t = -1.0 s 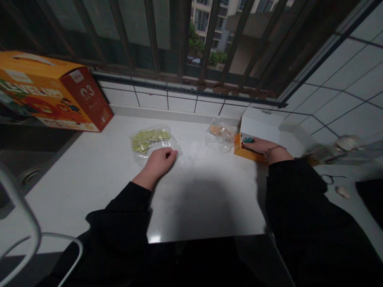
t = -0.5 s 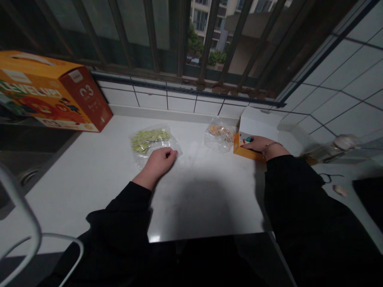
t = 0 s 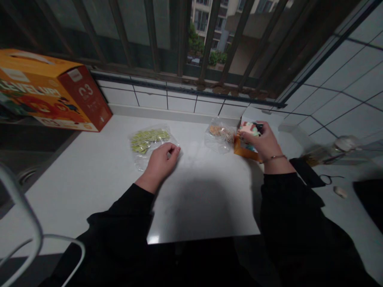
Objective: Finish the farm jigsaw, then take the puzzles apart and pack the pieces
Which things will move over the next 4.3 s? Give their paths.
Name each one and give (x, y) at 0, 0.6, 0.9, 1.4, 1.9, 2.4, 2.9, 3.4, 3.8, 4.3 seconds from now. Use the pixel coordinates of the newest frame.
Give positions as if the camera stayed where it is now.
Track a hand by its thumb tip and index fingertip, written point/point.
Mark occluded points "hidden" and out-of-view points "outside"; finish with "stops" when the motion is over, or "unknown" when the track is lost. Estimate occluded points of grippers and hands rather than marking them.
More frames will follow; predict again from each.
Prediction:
stack of colorful jigsaw pieces: (250, 131) (194, 160) (194, 161) (193, 164) (195, 164) (194, 162) (194, 162) (192, 164) stops
left hand: (179, 150)/(177, 154) (201, 177)/(193, 146) (198, 180)/(191, 144) (197, 180)/(193, 144) (195, 179)/(196, 155) (196, 177)/(193, 151) (195, 177)/(191, 148) (196, 180)/(194, 153) (196, 180)/(195, 154) (195, 177)/(193, 155)
right hand: (232, 137)/(244, 127) (188, 176)/(193, 149) (189, 176)/(192, 152) (195, 159)/(192, 153) (208, 147)/(204, 152) (201, 156)/(197, 153) (199, 171)/(195, 155) (196, 167)/(196, 159) (197, 165)/(197, 161) (212, 185)/(215, 172)

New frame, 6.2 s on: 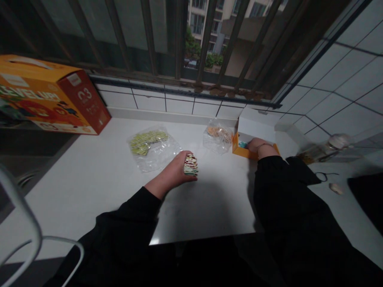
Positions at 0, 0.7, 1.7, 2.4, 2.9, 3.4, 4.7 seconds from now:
stack of colorful jigsaw pieces: (190, 165) (191, 164) (191, 164) (189, 166) (189, 166) (192, 163) (185, 158)
left hand: (196, 179)/(193, 157) (196, 179)/(193, 158) (195, 180)/(190, 149) (186, 157)/(190, 146) (181, 148)/(188, 147) (185, 150)/(189, 147) (169, 144)/(178, 142)
right hand: (243, 146)/(247, 146) (240, 151)/(245, 145) (197, 157)/(191, 156) (185, 179)/(186, 156) (182, 184)/(187, 152) (183, 181)/(188, 152) (177, 174)/(183, 145)

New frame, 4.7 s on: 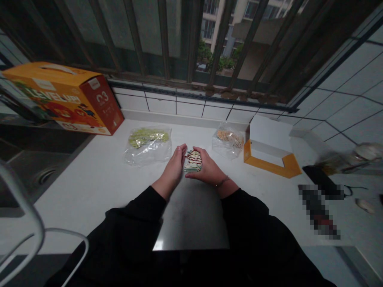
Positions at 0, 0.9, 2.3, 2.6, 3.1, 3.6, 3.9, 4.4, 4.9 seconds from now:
left hand: (178, 146)/(187, 145) (198, 178)/(197, 149) (202, 166)/(197, 147) (203, 169)/(196, 146) (202, 164)/(197, 151) (203, 170)/(201, 150) (204, 173)/(200, 151) (201, 170)/(195, 149) (199, 161)/(197, 149)
right hand: (185, 178)/(192, 148) (192, 174)/(197, 150) (203, 151)/(201, 153) (202, 152)/(202, 151) (206, 150)/(205, 149) (205, 150)/(205, 149) (199, 153)/(200, 152) (203, 152)/(203, 150) (205, 152)/(202, 153)

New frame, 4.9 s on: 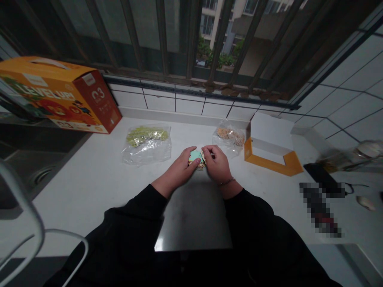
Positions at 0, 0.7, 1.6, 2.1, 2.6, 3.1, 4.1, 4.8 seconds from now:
clear bag of green puzzle pieces: (147, 143) (147, 143) (129, 134) stops
clear bag of orange puzzle pieces: (229, 138) (229, 138) (229, 138) (229, 138) (229, 138) (240, 135) stops
left hand: (199, 160)/(197, 148) (190, 152)/(192, 143) (165, 132)/(165, 127) (201, 157)/(201, 145) (202, 157)/(201, 151) stops
right hand: (205, 150)/(203, 151) (188, 166)/(188, 152) (186, 168)/(187, 150) (190, 167)/(203, 139) (216, 146)/(212, 138) (223, 142)/(224, 137) (213, 174)/(211, 175) (202, 187)/(204, 170)

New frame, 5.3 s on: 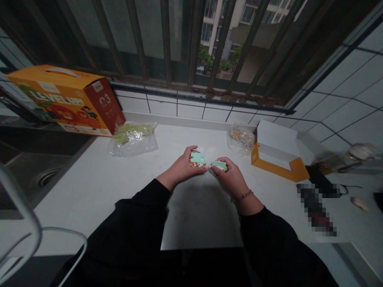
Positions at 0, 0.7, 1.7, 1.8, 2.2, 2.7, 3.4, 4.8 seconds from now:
small bunch of green jigsaw pieces: (219, 166) (212, 158) (217, 156) (216, 156) (216, 156) (218, 153) (218, 155) (217, 157)
left hand: (206, 171)/(198, 149) (205, 169)/(201, 151) (200, 158)/(200, 149) (200, 158)/(201, 157) (200, 156)/(196, 158) (192, 149)/(186, 142) (197, 156)/(199, 154) (198, 153)/(193, 141)
right hand: (212, 167)/(216, 164) (203, 159)/(207, 156) (211, 154)/(210, 151) (209, 156)/(209, 152) (208, 157)/(208, 153) (215, 152)/(217, 150) (214, 155)/(214, 153) (210, 158)/(208, 153)

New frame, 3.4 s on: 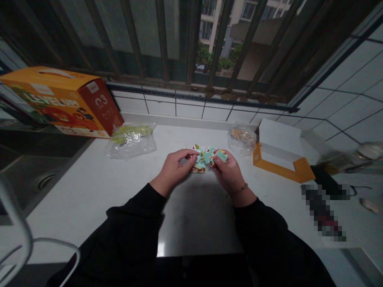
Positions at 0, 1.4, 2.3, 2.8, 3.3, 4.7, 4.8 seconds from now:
left hand: (197, 158)/(198, 156) (197, 155)/(192, 142) (191, 150)/(189, 142) (192, 151)/(185, 137) (192, 154)/(193, 148) (192, 155)/(191, 151) (190, 155)/(191, 151)

